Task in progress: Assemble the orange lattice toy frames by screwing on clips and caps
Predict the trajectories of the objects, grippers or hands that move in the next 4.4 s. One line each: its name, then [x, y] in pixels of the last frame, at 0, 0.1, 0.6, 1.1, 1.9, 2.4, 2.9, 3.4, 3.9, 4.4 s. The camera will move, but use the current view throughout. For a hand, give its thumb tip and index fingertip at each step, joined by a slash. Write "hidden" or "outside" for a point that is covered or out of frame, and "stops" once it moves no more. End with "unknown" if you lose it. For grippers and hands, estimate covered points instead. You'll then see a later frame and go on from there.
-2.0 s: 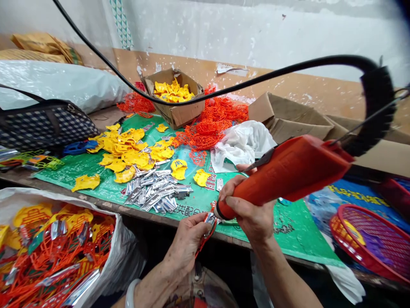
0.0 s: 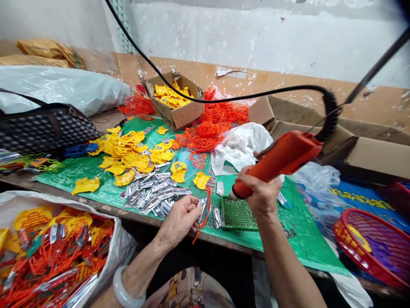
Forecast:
orange electric screwdriver: [275, 164] [298, 159] [286, 167] [270, 166] [263, 176] [271, 152] [277, 133] stops
orange lattice toy frame: [203, 216] [204, 217] [205, 219] [205, 219] [206, 226] [206, 221] [188, 212] [142, 219] [144, 199] [195, 219]
silver clip: hidden hidden hidden hidden hidden hidden hidden hidden [184, 201] [206, 204]
left hand: [205, 209]/[203, 209] [204, 209]/[202, 208] [209, 208]/[205, 208] [210, 207]/[206, 207] [212, 209]/[208, 210] [208, 216]/[205, 214] [186, 235]/[191, 214] [127, 220]/[151, 215] [131, 194]/[151, 192] [200, 221]/[207, 200]
right hand: [241, 175]/[245, 175] [249, 176]/[254, 170] [228, 193]/[232, 184] [220, 190]/[224, 186] [217, 198]/[221, 197] unknown

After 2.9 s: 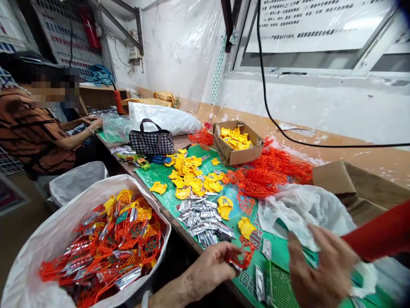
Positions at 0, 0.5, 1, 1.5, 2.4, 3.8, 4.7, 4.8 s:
orange lattice toy frame: [242, 254] [206, 238] [209, 221] [250, 266] [251, 248] [240, 230] [275, 263] [278, 267]
silver clip: hidden hidden [239, 241] [265, 257] [260, 258] [242, 268] [267, 274] [269, 280]
left hand: [239, 279]/[244, 258] [200, 233]/[210, 238] [205, 212]/[213, 216] [258, 273]/[263, 252] [255, 273]/[268, 260] [240, 242]/[239, 237] [261, 277]/[268, 265] [260, 281]/[269, 270]
right hand: [274, 228]/[282, 215] [206, 207]/[208, 201] [239, 243]/[240, 248] [262, 261]/[265, 262] [262, 261]/[257, 250] [252, 278]/[251, 286] [278, 292]/[286, 285] [278, 297]/[291, 292]

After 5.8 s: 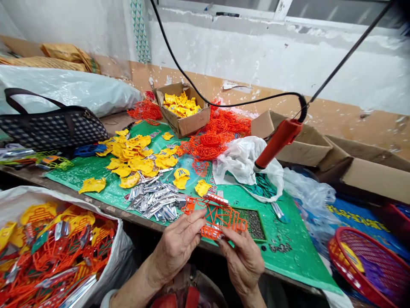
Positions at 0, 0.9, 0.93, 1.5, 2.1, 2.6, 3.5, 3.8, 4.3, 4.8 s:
orange electric screwdriver: [278, 144] [278, 144] [278, 144] [278, 144] [278, 144] [278, 144] [278, 144] [278, 144] [278, 144] [269, 161]
orange lattice toy frame: [215, 219] [212, 218] [212, 218] [211, 217] [208, 218] [211, 218] [202, 283] [195, 294] [204, 254] [203, 251]
silver clip: [212, 232] [210, 230] [210, 230] [208, 230] [206, 230] [207, 230] [203, 284] [204, 281] [207, 242] [208, 240]
left hand: [196, 231]/[207, 224] [197, 230]/[206, 222] [196, 230]/[206, 223] [196, 228]/[206, 223] [196, 230]/[205, 225] [194, 231]/[204, 229] [200, 290]/[195, 301] [212, 285]/[208, 290] [212, 243]/[212, 251] [216, 241]/[214, 246]
right hand: [222, 238]/[222, 231] [219, 238]/[217, 231] [219, 238]/[218, 232] [218, 239]/[215, 235] [217, 237]/[211, 229] [216, 238]/[213, 228] [203, 283]/[209, 294] [209, 277]/[215, 281] [282, 166]/[309, 149] [241, 172]/[246, 163]

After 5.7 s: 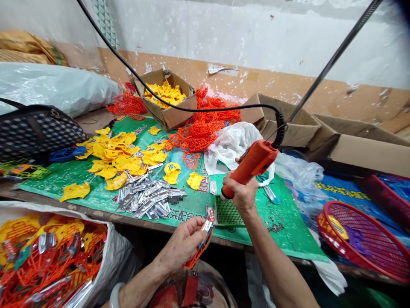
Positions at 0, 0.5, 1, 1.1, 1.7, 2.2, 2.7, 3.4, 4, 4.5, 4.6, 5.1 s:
orange electric screwdriver: [250, 169] [249, 168] [287, 173] [283, 176] [277, 179] [269, 181] [288, 169] [255, 170] [254, 170] [253, 169] [258, 167] [262, 169]
orange lattice toy frame: [201, 244] [199, 242] [200, 241] [199, 242] [199, 241] [201, 244] [194, 220] [198, 219] stops
silver clip: [206, 228] [205, 226] [206, 225] [205, 226] [205, 225] [207, 226] [195, 209] stops
left hand: [211, 230]/[210, 232] [210, 229]/[211, 227] [212, 229]/[213, 226] [212, 229]/[212, 227] [211, 229]/[211, 226] [212, 232]/[212, 230] [200, 211]/[200, 209] [200, 209]/[195, 209] [200, 208]/[198, 209] [202, 208]/[196, 209] stops
right hand: [224, 179]/[229, 177] [224, 179]/[229, 177] [232, 195]/[240, 169] [227, 198]/[238, 168] [223, 202]/[238, 168] [218, 205]/[224, 197] [238, 183]/[244, 179] [229, 181]/[232, 180] [227, 181]/[231, 179] [227, 180]/[232, 178] [230, 179]/[235, 178] [216, 193]/[221, 186]

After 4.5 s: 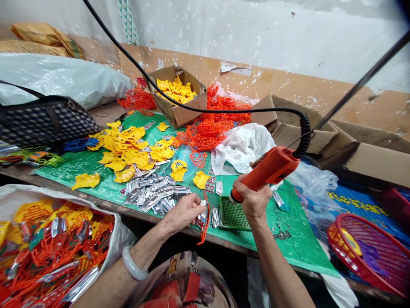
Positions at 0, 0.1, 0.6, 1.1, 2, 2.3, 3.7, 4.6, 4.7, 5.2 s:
orange electric screwdriver: [265, 173] [272, 171] [286, 172] [268, 172] [255, 185] [267, 176] [277, 144] stops
orange lattice toy frame: [204, 219] [204, 219] [204, 221] [204, 220] [203, 229] [202, 223] [184, 193] [176, 188] [180, 190] [189, 203]
yellow plastic cap: [201, 179] [201, 179] [201, 179] [201, 179] [201, 179] [201, 179] [201, 176] [201, 175] [203, 173] [192, 197]
left hand: [208, 208]/[202, 208] [208, 209]/[204, 208] [210, 210]/[204, 208] [209, 210]/[205, 208] [211, 212]/[206, 210] [209, 212]/[203, 211] [169, 191]/[168, 191] [176, 195]/[161, 201] [177, 192]/[170, 192] [186, 200]/[188, 186]
right hand: [236, 182]/[240, 180] [240, 180]/[244, 180] [227, 194]/[232, 188] [217, 193]/[221, 190] [204, 206]/[209, 210] [220, 194]/[224, 193] [202, 188]/[198, 184] [205, 187]/[196, 183] [207, 180]/[200, 173] [198, 196]/[194, 181]

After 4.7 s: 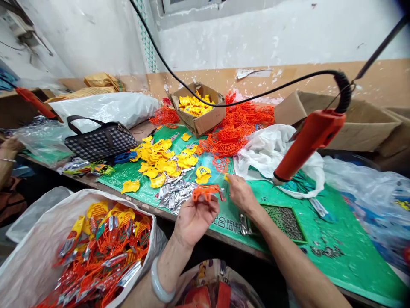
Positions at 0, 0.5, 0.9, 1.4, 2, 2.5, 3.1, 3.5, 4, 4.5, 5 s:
orange electric screwdriver: [307, 145] [307, 145] [307, 145] [307, 145] [307, 145] [307, 145] [307, 145] [307, 145] [307, 145] [329, 117] [298, 168]
orange lattice toy frame: [208, 193] [217, 206] [216, 196] [227, 205] [224, 212] [233, 238] [232, 247] [231, 246] [230, 267] [233, 270] [236, 278]
yellow plastic cap: [227, 177] [219, 200] [218, 203] [248, 217] [252, 217] [245, 220] [236, 213] [237, 215] [238, 230] [239, 230] [238, 236]
left hand: [204, 195]/[199, 195] [214, 203]/[214, 189] [216, 210]/[221, 187] [230, 223]/[250, 204] [237, 233]/[258, 220] [241, 245]/[258, 237] [229, 210]/[237, 218] [232, 216]/[236, 218] [245, 234]/[247, 238] [243, 234]/[245, 237] [242, 238]/[245, 242]
right hand: [232, 184]/[224, 177] [225, 199]/[220, 185] [211, 211]/[213, 189] [251, 239]/[260, 195] [248, 237]/[257, 201] [236, 229]/[242, 201] [233, 215]/[230, 204] [234, 217]/[231, 207] [250, 221]/[246, 210] [297, 133]/[303, 120] [265, 180]/[271, 175]

